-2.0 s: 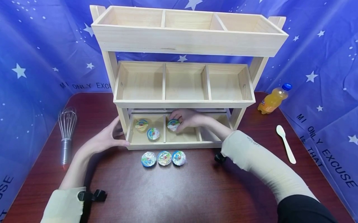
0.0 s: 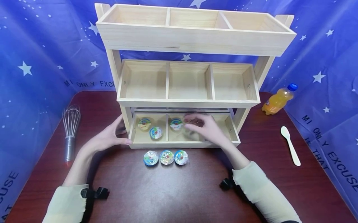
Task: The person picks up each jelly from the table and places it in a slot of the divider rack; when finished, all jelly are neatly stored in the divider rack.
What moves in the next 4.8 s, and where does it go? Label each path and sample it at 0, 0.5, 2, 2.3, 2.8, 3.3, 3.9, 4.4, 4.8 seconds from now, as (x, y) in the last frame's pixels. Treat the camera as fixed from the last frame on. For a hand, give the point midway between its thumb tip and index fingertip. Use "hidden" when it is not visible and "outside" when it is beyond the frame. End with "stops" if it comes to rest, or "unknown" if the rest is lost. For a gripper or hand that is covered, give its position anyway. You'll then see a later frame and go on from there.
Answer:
small jelly cup: (181, 157) (181, 157) (181, 157) (181, 157) (181, 157) (182, 157) (182, 157) (184, 156) (187, 153)
right hand: (187, 123) (192, 127) (184, 157) (183, 159) (182, 160) (182, 160) (183, 161) (184, 159) (187, 155)

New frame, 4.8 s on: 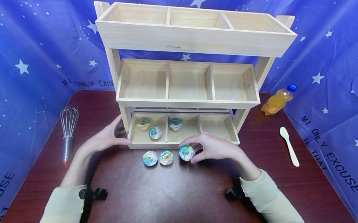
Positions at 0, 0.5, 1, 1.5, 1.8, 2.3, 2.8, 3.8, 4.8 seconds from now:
small jelly cup: (187, 153) (190, 146) (192, 136) (194, 130) (192, 127) (190, 127) (189, 129) stops
right hand: (187, 155) (192, 148) (193, 139) (194, 133) (193, 130) (191, 129) (191, 132) (190, 135) (188, 122)

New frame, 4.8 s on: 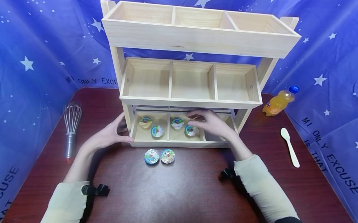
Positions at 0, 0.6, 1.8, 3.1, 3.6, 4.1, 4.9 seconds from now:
small yellow jelly cup: (168, 156) (168, 156) (168, 156) (168, 156) (170, 156) (178, 144) (198, 125)
right hand: (190, 121) (190, 121) (170, 154) (167, 159) (170, 159) (179, 146) (198, 126)

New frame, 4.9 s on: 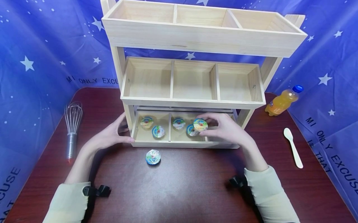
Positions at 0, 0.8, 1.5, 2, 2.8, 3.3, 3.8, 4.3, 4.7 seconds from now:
small yellow jelly cup: (200, 125) (210, 118) (210, 120) (210, 122) stops
right hand: (200, 127) (211, 120) (211, 122) (210, 125) (211, 124) (214, 120) (201, 117) (185, 127) (174, 140)

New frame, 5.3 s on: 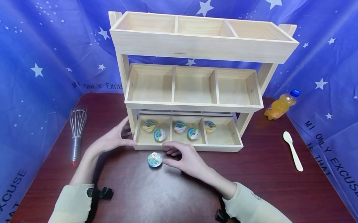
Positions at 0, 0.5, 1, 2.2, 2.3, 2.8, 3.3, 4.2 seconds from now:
small jelly cup: (155, 160) (155, 160) (155, 160) (155, 161) (156, 162) (157, 164) (161, 162) (185, 152)
right hand: (164, 154) (160, 158) (157, 160) (155, 164) (156, 164) (156, 165) (160, 165) (185, 153)

